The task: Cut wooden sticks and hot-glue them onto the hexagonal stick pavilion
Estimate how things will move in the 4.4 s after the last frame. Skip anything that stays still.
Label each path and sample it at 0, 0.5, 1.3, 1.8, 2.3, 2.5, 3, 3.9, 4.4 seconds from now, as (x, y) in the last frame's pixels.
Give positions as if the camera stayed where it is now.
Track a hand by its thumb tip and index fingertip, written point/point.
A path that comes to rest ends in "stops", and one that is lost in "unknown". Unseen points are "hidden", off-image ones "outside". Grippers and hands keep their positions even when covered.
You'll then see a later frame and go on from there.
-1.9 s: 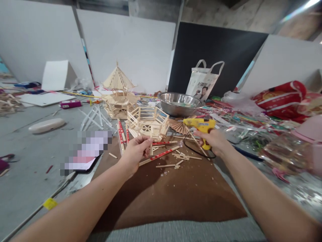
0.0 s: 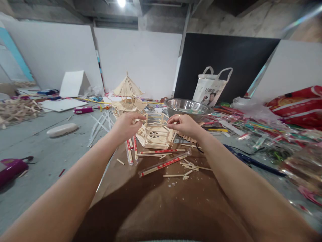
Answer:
left hand: (142, 122)/(146, 120) (142, 123)/(147, 122) (142, 124)/(149, 123) (143, 125)/(149, 124) (144, 125)/(150, 125) (147, 127)/(151, 125) (147, 124)/(151, 125) (142, 127)/(149, 126) (141, 129)/(148, 129)
right hand: (168, 126)/(168, 127) (164, 127)/(164, 128) (160, 129)/(160, 131) stops

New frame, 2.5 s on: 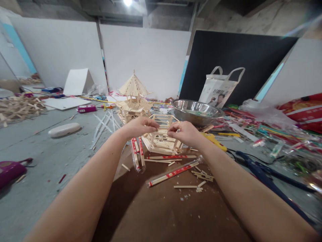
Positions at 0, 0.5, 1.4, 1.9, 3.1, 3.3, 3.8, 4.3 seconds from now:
thin wooden stick: (162, 130) (162, 129) (162, 130) (162, 130) (166, 128) (167, 131) (167, 135) (168, 135)
left hand: (156, 130)/(160, 128) (157, 127)/(160, 129) (151, 130)/(158, 129) (149, 132)/(156, 132) (159, 132)/(158, 132) stops
right hand: (169, 134)/(168, 135) (168, 134)/(168, 136) (169, 134)/(169, 136) (169, 134)/(169, 136) (178, 131)/(177, 132) (180, 135)/(178, 135) stops

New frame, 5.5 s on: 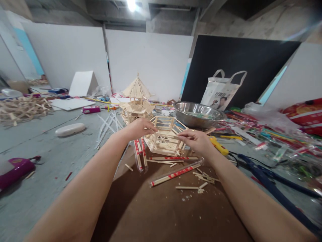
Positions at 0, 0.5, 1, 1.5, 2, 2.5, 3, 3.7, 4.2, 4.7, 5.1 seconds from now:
left hand: (155, 132)/(157, 132) (154, 132)/(157, 132) (158, 133)/(160, 132) (159, 134)/(159, 135) (159, 133)/(161, 132) (160, 133)/(160, 135) (160, 134)/(160, 136) (156, 129)/(160, 128) (140, 121)/(142, 120) (141, 132)/(144, 130) (151, 150)/(153, 145)
right hand: (180, 137)/(178, 137) (180, 137)/(177, 137) (180, 137)/(177, 138) (180, 138)/(176, 138) (183, 135)/(178, 135) (181, 138)/(178, 138) (181, 138)/(178, 138) (182, 137)/(178, 133) (191, 134)/(187, 128) (188, 135)/(183, 132) (189, 139)/(187, 137)

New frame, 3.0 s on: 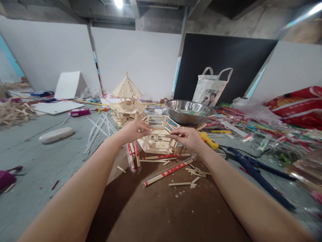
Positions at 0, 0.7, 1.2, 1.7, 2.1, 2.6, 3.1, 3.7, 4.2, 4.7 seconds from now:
thin wooden stick: (160, 134) (160, 132) (160, 131) (159, 132) (155, 135) (149, 137) (145, 121) (146, 118) stops
left hand: (151, 133)/(151, 135) (146, 128)/(151, 127) (131, 122)/(133, 120) (133, 132)/(135, 130) (143, 149)/(145, 145) (142, 146)/(145, 144) (144, 139)/(149, 137) (141, 119)/(141, 121) (145, 123)/(141, 119) (144, 123)/(141, 117)
right hand: (172, 136)/(169, 136) (173, 134)/(169, 131) (182, 131)/(178, 126) (180, 132)/(175, 130) (181, 136)/(178, 135) (183, 144)/(179, 141) (180, 156)/(174, 142) (180, 156)/(175, 145) (153, 115)/(149, 115) (145, 122)/(143, 123)

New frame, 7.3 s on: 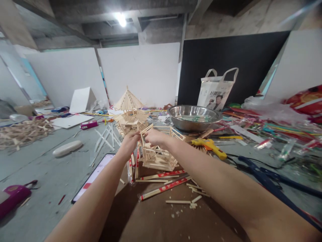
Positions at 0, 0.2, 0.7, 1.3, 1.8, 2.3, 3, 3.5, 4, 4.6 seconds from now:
thin wooden stick: (151, 181) (151, 181) (151, 181) (151, 181) (161, 184) (161, 184) (161, 189) (172, 188) (171, 182) (172, 179)
left hand: (140, 137)/(145, 133) (139, 134)/(141, 130) (133, 145)/(136, 144) (154, 186)/(152, 183) (152, 183)/(152, 184) (156, 185)/(155, 185) (166, 190)/(173, 179) (166, 188)/(171, 186) (160, 183)/(161, 184) (163, 189)/(161, 196)
right hand: (146, 142)/(140, 142) (153, 134)/(151, 137) (192, 162)/(197, 171) (194, 179)/(192, 179) (197, 183)/(196, 184) (181, 193)/(178, 188) (189, 177)/(184, 175) (184, 189)/(179, 186) (187, 180)/(184, 180) (193, 173)/(189, 170)

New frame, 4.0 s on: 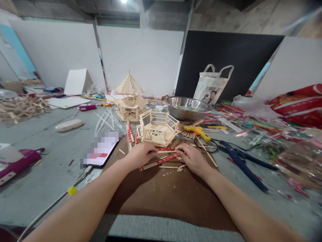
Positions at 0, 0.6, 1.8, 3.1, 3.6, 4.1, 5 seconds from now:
thin wooden stick: (165, 152) (166, 149) (153, 128) stops
left hand: (156, 153)/(157, 155) (159, 155)/(156, 161) (141, 136)/(141, 128) stops
right hand: (178, 150)/(176, 152) (183, 146)/(180, 145) (167, 129)/(166, 129) (165, 130)/(164, 131) (165, 130)/(163, 131) (165, 130)/(163, 131) (168, 130)/(164, 129)

